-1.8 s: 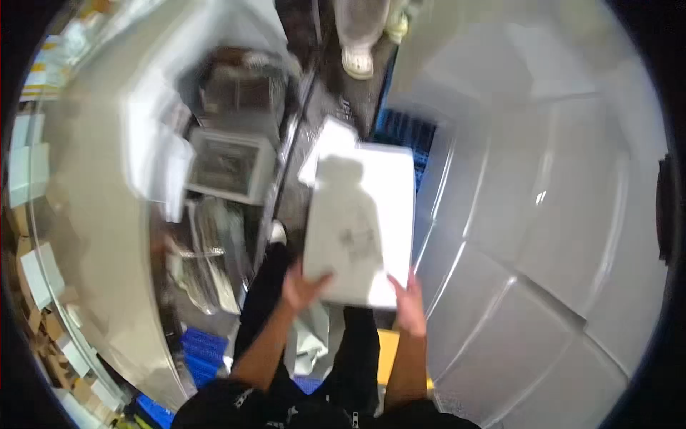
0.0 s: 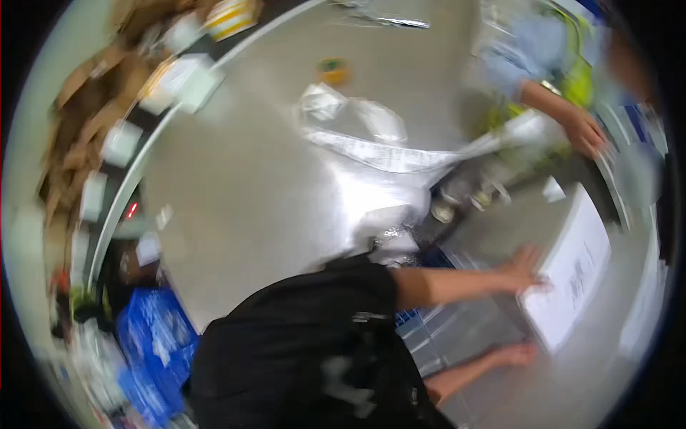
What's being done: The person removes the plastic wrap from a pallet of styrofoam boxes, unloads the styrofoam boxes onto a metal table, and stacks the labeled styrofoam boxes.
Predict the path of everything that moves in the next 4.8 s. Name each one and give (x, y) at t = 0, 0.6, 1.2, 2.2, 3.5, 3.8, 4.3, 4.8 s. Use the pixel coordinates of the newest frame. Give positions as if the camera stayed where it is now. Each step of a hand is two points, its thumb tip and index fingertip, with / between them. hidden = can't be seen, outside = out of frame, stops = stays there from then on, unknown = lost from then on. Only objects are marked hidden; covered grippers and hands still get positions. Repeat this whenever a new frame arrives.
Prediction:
white labeled styrofoam box: (549, 263) (459, 294) (173, 187) (219, 106) (286, 4) (286, 4) hidden hidden
white labeled styrofoam box: hidden hidden (462, 205) (462, 205) (462, 205) (550, 125) (513, 118) (293, 59)
left hand: (531, 282)/(523, 242) (383, 347)/(393, 287) (187, 254)/(173, 239) (199, 133)/(187, 125) (477, 156)/(474, 141) (520, 127)/(513, 124) (469, 138)/(467, 135) (313, 144)/(307, 120)
right hand: (534, 342)/(534, 339) (454, 393)/(469, 381) (213, 243)/(216, 207) (219, 134)/(226, 109) (538, 161)/(544, 173) (544, 154)/(549, 170) (511, 174)/(524, 180) (349, 131)/(359, 112)

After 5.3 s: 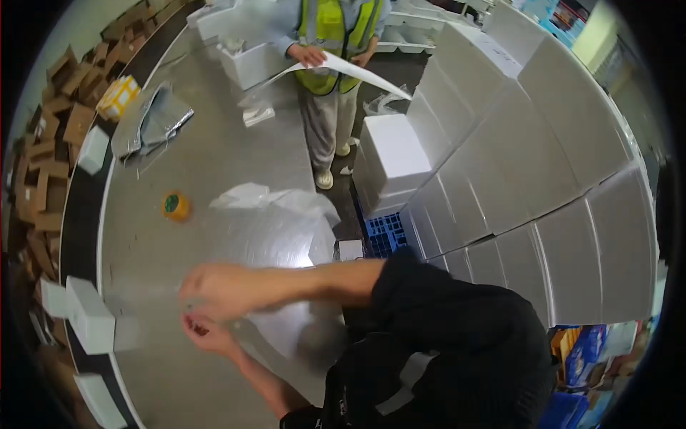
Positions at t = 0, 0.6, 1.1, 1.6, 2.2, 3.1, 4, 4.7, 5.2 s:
white labeled styrofoam box: (482, 59) (493, 46) (503, 48) (555, 55) (427, 321) hidden hidden hidden hidden
white labeled styrofoam box: hidden hidden hidden hidden (556, 78) (556, 78) (556, 78) (550, 43) (546, 34)
left hand: (199, 316)/(184, 313) (458, 20)/(439, 17) (455, 28)/(443, 25) (505, 54)/(490, 45) (375, 385)/(356, 398) (397, 279)/(388, 278) (464, 179)/(460, 185) (518, 55)/(503, 51) (515, 42)/(504, 35)
right hand: (206, 299)/(197, 288) (482, 73)/(494, 54) (505, 75)/(514, 72) (540, 103)/(545, 97) (448, 296)/(441, 290) (475, 189)/(472, 190) (512, 173)/(510, 175) (539, 83)/(546, 99) (550, 85)/(548, 90)

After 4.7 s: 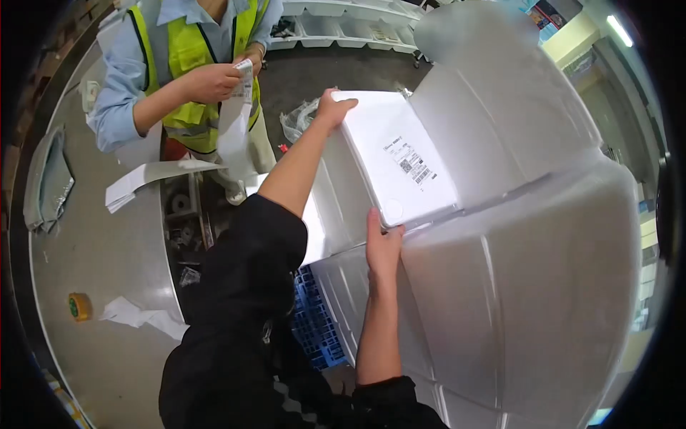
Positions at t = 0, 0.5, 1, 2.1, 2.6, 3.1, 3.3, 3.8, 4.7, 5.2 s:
white labeled styrofoam box: (391, 161) (336, 181) (153, 235) hidden hidden hidden hidden hidden hidden hidden
white labeled styrofoam box: (311, 231) (311, 231) (311, 231) (311, 231) (311, 231) (311, 231) (311, 231) (273, 194) (155, 234) (36, 318)
strip of white label backing paper: (145, 317) (145, 317) (145, 317) (57, 340) (62, 344) outside (140, 422) (138, 402) stops
left hand: (362, 102)/(335, 92) (329, 99)/(304, 87) (85, 238)/(67, 232) (96, 343)/(85, 354) (121, 398)/(124, 402) outside (148, 408)/(145, 406) (238, 221)/(222, 214) (158, 302)/(140, 279) (80, 365)/(83, 366)
right hand: (372, 210)/(399, 217) (393, 228)/(395, 223) (313, 311)/(341, 275) (177, 249)/(174, 245) (263, 251)/(266, 251) (247, 253)/(254, 255) (249, 234)/(255, 231) (280, 206)/(295, 202) (196, 279)/(203, 245) (64, 312)/(61, 303)

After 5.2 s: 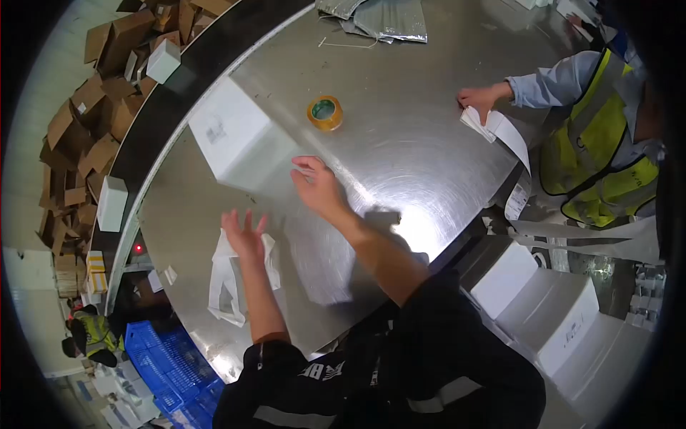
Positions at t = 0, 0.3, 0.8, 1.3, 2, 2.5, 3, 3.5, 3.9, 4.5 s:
white labeled styrofoam box: (236, 134) (263, 61) hidden hidden hidden hidden hidden hidden hidden hidden
white labeled styrofoam box: (557, 322) (557, 322) (578, 319) (582, 313) (617, 304) (535, 298) (504, 244) (504, 244) hidden hidden
white labeled styrofoam box: hidden hidden hidden hidden hidden (594, 325) (594, 325) (592, 325) (589, 323) (579, 329)
left hand: (236, 218)/(234, 213) (408, 211)/(406, 204) (591, 273)/(595, 248) (574, 262)/(572, 254) (576, 291)/(569, 268) (431, 334)/(422, 318) (471, 319)/(469, 314) (561, 318)/(559, 312) (564, 320)/(564, 314) (555, 322)/(550, 311)
right hand: (298, 182)/(301, 166) (485, 236)/(483, 236) (555, 316)/(561, 336) (556, 325)/(561, 340) (597, 337)/(596, 349) (532, 344)/(540, 315) (520, 319)/(517, 313) (575, 343)/(573, 352) (562, 332)/(552, 342) (550, 350)/(549, 359)

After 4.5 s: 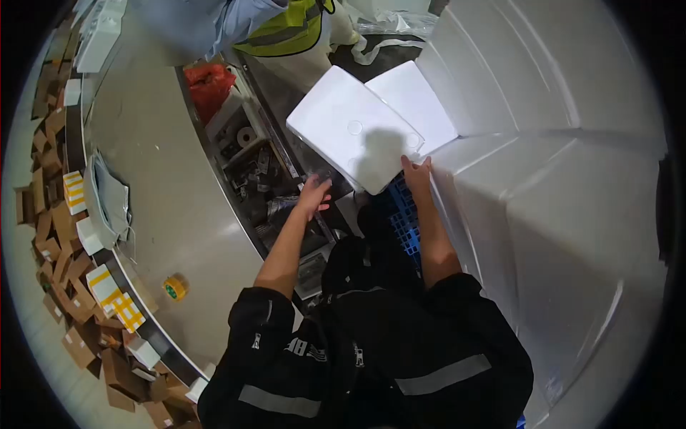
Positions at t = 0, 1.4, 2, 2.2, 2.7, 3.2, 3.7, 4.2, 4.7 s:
white labeled styrofoam box: (354, 129) (361, 226) (347, 207) (347, 171) (237, 393) (169, 418) (169, 418) hidden hidden
white labeled styrofoam box: (349, 150) (349, 150) (349, 150) (349, 150) (349, 150) (349, 150) (349, 150) (349, 150) (467, 213)
left hand: (330, 181)/(321, 176) (322, 264)/(321, 262) (276, 177)/(289, 176) (285, 156)/(297, 151) (240, 382)/(240, 370) (252, 414)/(248, 406) (339, 360)/(339, 371) (397, 167)/(375, 165) (438, 203)/(425, 194)
right hand: (404, 157)/(428, 151) (388, 250)/(398, 242) (410, 227)/(399, 221) (423, 195)/(410, 184) (311, 320)/(312, 300) outside (467, 269)/(464, 277) (497, 227)/(489, 228) (498, 254)/(481, 246)

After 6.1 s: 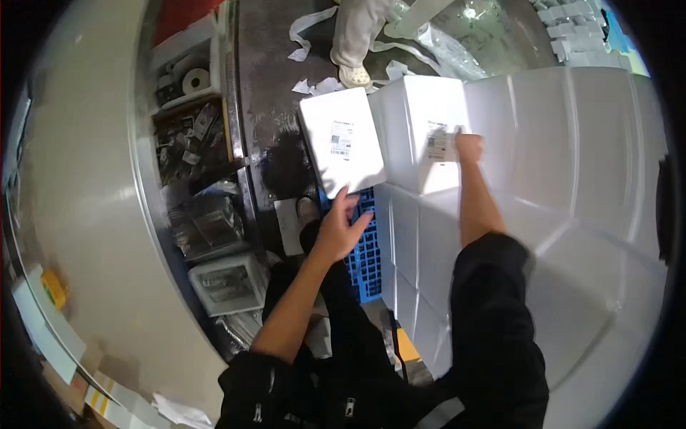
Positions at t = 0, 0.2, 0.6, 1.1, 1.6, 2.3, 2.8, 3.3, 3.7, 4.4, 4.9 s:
white labeled styrofoam box: (431, 133) (441, 145) (424, 135) (338, 184) (119, 359) hidden hidden hidden hidden hidden hidden
white labeled styrofoam box: (341, 139) (341, 139) (341, 139) (341, 139) (341, 139) (325, 148) (213, 289) hidden hidden hidden hidden
white labeled styrofoam box: hidden hidden hidden hidden (394, 133) (394, 133) (394, 133) (394, 133) (394, 133) (388, 141) (332, 136)
left hand: (371, 218)/(351, 188) (412, 122)/(391, 87) (366, 77)/(352, 66) (118, 315)/(79, 286) (100, 405)/(91, 401) (307, 121)/(296, 107) (122, 370)/(80, 341) (85, 406)/(81, 405) (104, 333)/(98, 319) (373, 112)/(363, 103) (313, 146)/(306, 134)
right hand: (453, 129)/(466, 139) (453, 126)/(470, 142) (437, 125)/(456, 155) (375, 203)/(393, 183) (123, 397)/(111, 386) (352, 177)/(348, 181) (380, 319)/(397, 291) (107, 417)/(103, 408) (245, 251)/(250, 250) (398, 166)/(386, 186) (353, 149)/(359, 147)

